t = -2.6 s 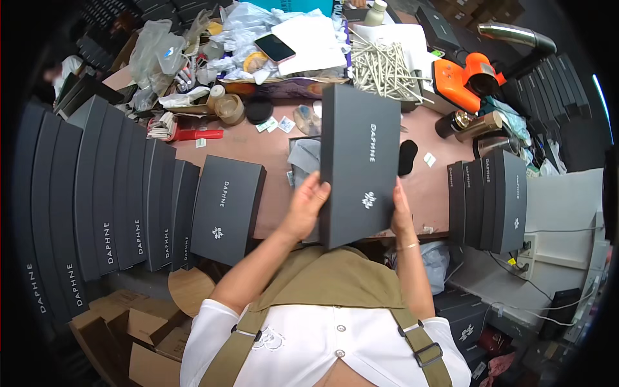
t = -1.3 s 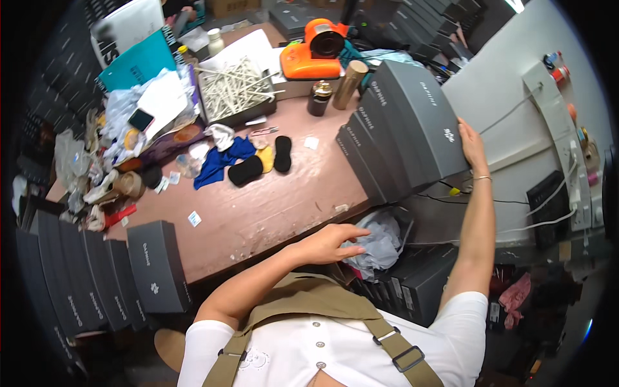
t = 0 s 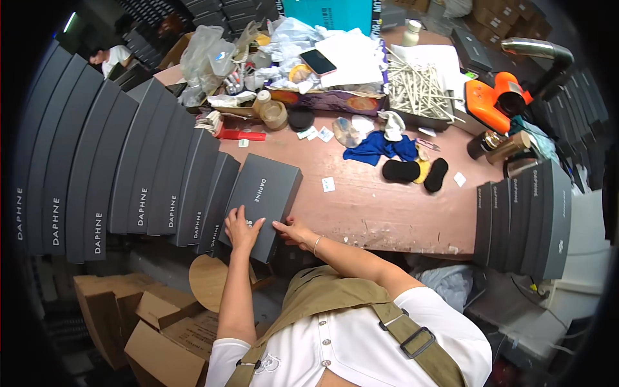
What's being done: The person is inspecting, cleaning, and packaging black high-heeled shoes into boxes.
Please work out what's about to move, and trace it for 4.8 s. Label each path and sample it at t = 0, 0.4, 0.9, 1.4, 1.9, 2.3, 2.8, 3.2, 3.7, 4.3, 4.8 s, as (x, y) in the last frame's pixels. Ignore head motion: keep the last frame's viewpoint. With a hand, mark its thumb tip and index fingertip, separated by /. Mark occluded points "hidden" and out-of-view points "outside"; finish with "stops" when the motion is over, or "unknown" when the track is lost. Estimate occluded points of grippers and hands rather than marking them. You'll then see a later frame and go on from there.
dark grey shoebox lid: (259, 203) (301, 205) (312, 192) (270, 193) (279, 176) (267, 181) stops
dark grey shoebox base: (286, 213) (304, 208) (335, 199) stops
white foam sheet: hidden hidden (324, 180) (324, 180) (324, 180) (329, 194) (297, 200) (296, 196) (328, 196) (350, 200) (342, 205)
black high-heeled shoe: hidden hidden hidden hidden hidden hidden hidden (334, 215) (401, 216) hidden hidden
white shoe dust bag: hidden hidden hidden hidden hidden hidden (324, 197) (334, 214) (401, 215) (406, 217) (406, 217)
clear plastic bag of pads: (346, 132) (346, 132) (346, 132) (349, 132) (385, 131) stops
left hand: (262, 220)/(242, 205) (290, 222)/(281, 221) (286, 197)/(289, 191) (293, 229)/(268, 196) (264, 196)/(253, 178) (332, 260)/(332, 254) (315, 220)/(307, 210) (300, 197)/(301, 190) (341, 215)/(351, 190) (326, 217)/(324, 197) (319, 202)/(313, 188)
right hand: (273, 223)/(285, 219) (327, 211)/(336, 214) (342, 206)/(348, 200) (357, 144)/(367, 134) (390, 148)/(400, 132) (367, 212)/(372, 206) (324, 220)/(329, 203) (333, 231)/(338, 209) (398, 227)/(409, 207) (408, 216)/(403, 212) (337, 245)/(338, 227)

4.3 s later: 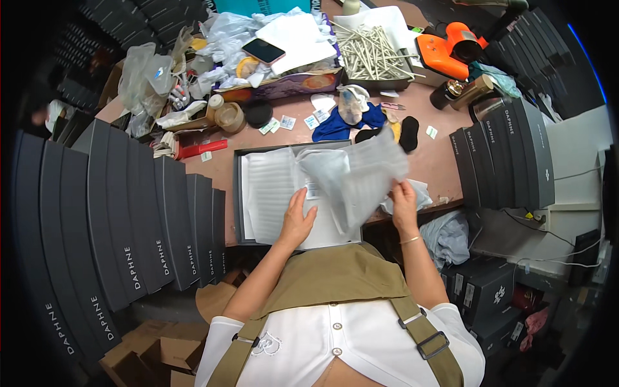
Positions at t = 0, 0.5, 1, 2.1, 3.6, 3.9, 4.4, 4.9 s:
white foam sheet: (343, 189) (332, 193) (322, 194) (305, 209) stops
black high-heeled shoe: hidden hidden hidden (276, 199) (325, 174) (279, 199) (309, 191) (320, 193)
white shoe dust bag: (325, 171) (325, 171) (339, 180) (283, 196) (250, 193) (257, 188) stops
white shoe dust bag: (414, 196) (414, 196) (414, 196) (414, 196) (414, 196) (414, 196) (414, 196) (371, 185)
pale shoe support stick: hidden hidden hidden hidden hidden (308, 190) (359, 179) (355, 186)
left hand: (314, 207)/(304, 188) (300, 193)/(289, 182) (303, 190)/(314, 185) (260, 211)/(297, 193) (255, 220)/(248, 212) (265, 197)/(286, 182) (293, 183)/(296, 174) (330, 183)/(329, 173)
right hand: (393, 182)/(387, 179) (337, 233)/(331, 214) (378, 189)/(379, 166) (330, 199)/(331, 170) (371, 160)/(358, 166) (328, 206)/(326, 192) (368, 200)/(371, 202) (386, 197)/(383, 188)

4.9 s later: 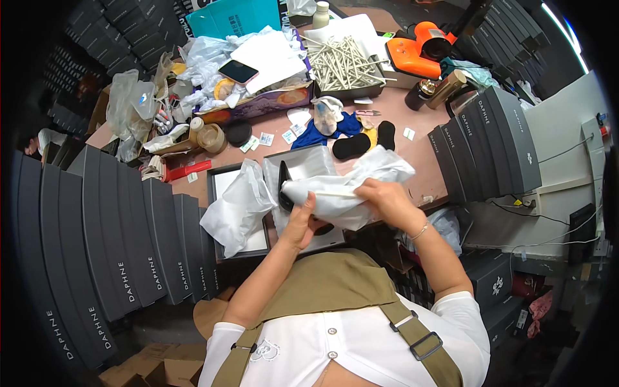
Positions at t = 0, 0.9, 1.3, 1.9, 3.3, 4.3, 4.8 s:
black high-heeled shoe: (348, 191) (305, 233) (333, 179) (282, 203) (291, 235) (288, 236) (288, 240)
white shoe dust bag: (348, 191) (286, 241) (210, 179) (227, 197) stops
pale shoe support stick: hidden hidden (346, 180) (292, 214) hidden hidden hidden
white toe insert: hidden hidden (312, 167) (282, 202) (299, 173) stops
left hand: (308, 192)/(309, 183) (254, 248)/(257, 222) (217, 222)/(218, 211) (277, 210)/(266, 195) (263, 225)/(290, 218) (260, 227)/(290, 221) (252, 202)/(275, 202)
right hand: (365, 201)/(362, 193) (336, 214)/(322, 211) (362, 201)/(359, 177) (295, 228)/(298, 223) (285, 218)/(290, 209) (294, 226)/(290, 206) (261, 235)/(272, 229)

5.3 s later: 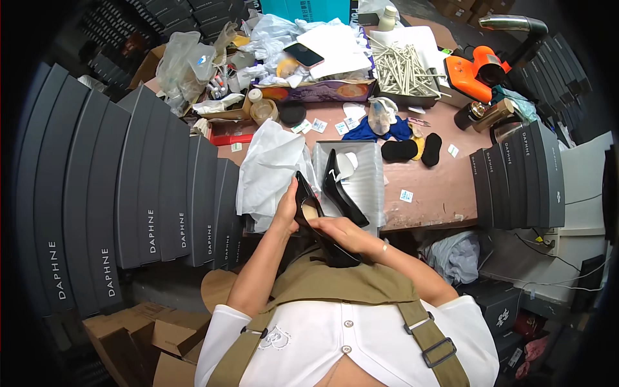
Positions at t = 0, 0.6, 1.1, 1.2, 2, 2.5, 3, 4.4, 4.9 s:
black high-heeled shoe: (320, 223) (327, 228) (332, 230) (329, 227) (320, 203) (324, 188) (354, 223) (341, 249) (337, 248)
left hand: (295, 177)/(311, 187) (308, 179)/(322, 186) (314, 177)/(329, 183) (312, 175)/(327, 181) (287, 169)/(309, 177) (284, 165)/(307, 170) (327, 216)/(327, 211) (324, 238)/(320, 228) (321, 235)/(318, 228)
right hand: (319, 223)/(313, 217) (318, 205)/(322, 206) (320, 210)/(327, 211) (316, 208)/(323, 209) (365, 186)/(347, 183) (361, 205)/(349, 182) (374, 247)/(377, 209) (344, 275)/(347, 239) (336, 272)/(339, 238)

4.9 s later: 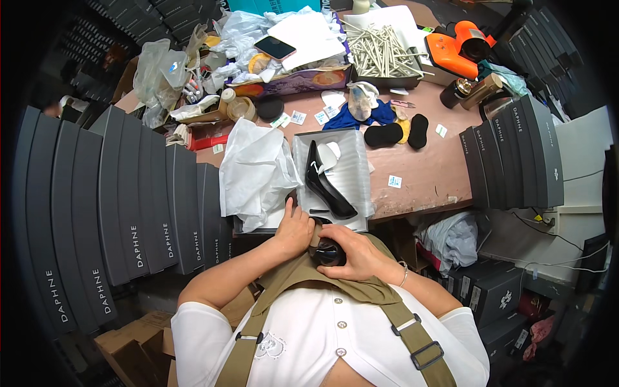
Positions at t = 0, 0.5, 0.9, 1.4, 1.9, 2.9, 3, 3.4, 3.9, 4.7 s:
black high-heeled shoe: (324, 244) (314, 245) (302, 246) (298, 246) (291, 251) (283, 257) (283, 258) (285, 257) (285, 257) (292, 248)
left hand: (309, 230)/(306, 224) (304, 230)/(300, 224) (294, 234)/(291, 230) (293, 245)/(290, 236) (288, 245)/(284, 242) (292, 244)/(282, 236) (291, 244)/(281, 236) (294, 241)/(284, 235) (294, 241)/(285, 239) (288, 250)/(283, 245)
right hand: (322, 270)/(322, 235) (313, 271)/(311, 236) (304, 271)/(300, 239) (301, 270)/(295, 238) (297, 274)/(286, 244) (291, 276)/(280, 251) (292, 277)/(280, 252) (294, 275)/(282, 250) (293, 274)/(280, 252) (297, 267)/(284, 240)

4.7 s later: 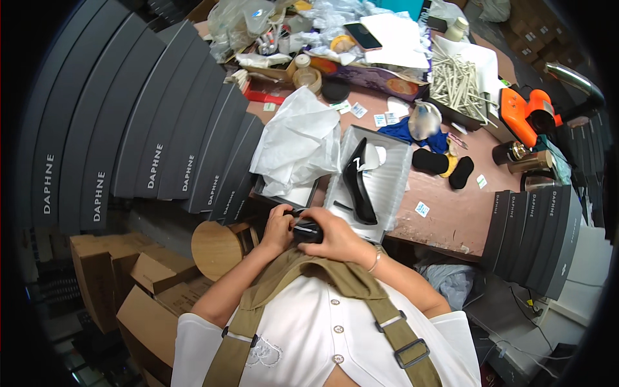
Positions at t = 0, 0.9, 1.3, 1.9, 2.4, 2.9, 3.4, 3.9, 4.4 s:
black high-heeled shoe: (305, 228) (309, 228) (313, 230) (315, 221) (320, 226) (325, 199) (340, 202) (342, 211) (343, 214)
left hand: (298, 228)/(296, 222) (311, 209)/(309, 206) (313, 204)/(317, 194) (313, 196)/(319, 184) (327, 200)/(332, 191) (318, 193)/(314, 172) (322, 184)/(318, 172) (322, 154)/(334, 158) (325, 155)/(333, 164)
right hand: (305, 249)/(304, 217) (325, 210)/(323, 197) (329, 209)/(327, 204) (329, 201)/(331, 194) (327, 214)/(325, 206) (342, 190)/(337, 184) (329, 190)/(334, 177) (324, 192)/(334, 187) (327, 194)/(335, 191)

